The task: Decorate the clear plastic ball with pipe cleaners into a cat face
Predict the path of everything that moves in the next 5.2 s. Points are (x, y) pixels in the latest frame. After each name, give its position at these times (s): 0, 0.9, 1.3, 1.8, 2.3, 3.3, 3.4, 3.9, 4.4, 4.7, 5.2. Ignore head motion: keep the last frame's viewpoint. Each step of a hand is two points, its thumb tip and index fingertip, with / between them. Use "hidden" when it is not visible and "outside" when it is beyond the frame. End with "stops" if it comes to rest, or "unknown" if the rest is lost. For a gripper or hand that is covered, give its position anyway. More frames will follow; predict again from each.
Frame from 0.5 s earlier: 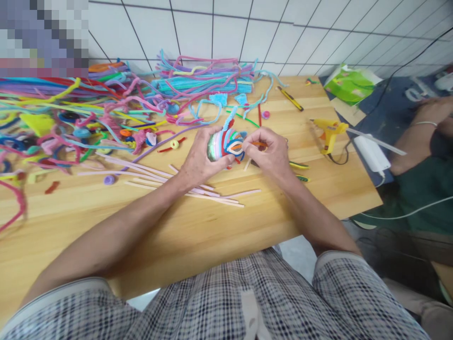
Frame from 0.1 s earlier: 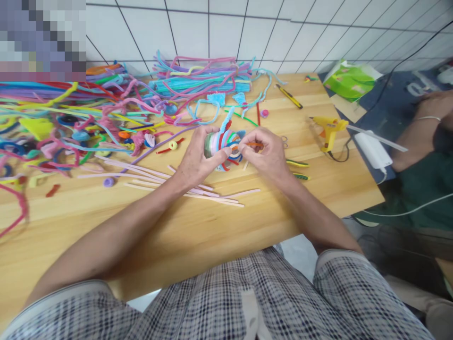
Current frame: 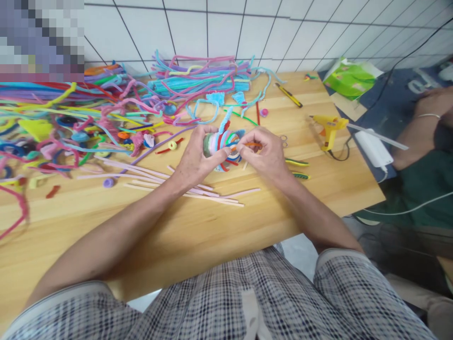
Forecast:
ball wrapped in multicolored pipe cleaners: (222, 145) (221, 146) (221, 146) (221, 146) (220, 146) (221, 146) (222, 147) (224, 153) (226, 155) (222, 158) (221, 159)
right hand: (238, 146)/(240, 150) (242, 147)/(231, 148) (241, 151)/(227, 150) (240, 151)/(226, 150) (240, 151)/(226, 150) (239, 151)/(224, 148) (240, 151)/(224, 148) (233, 160)/(227, 151) (236, 165)/(231, 153) (238, 168)/(225, 159) (237, 169)/(225, 160)

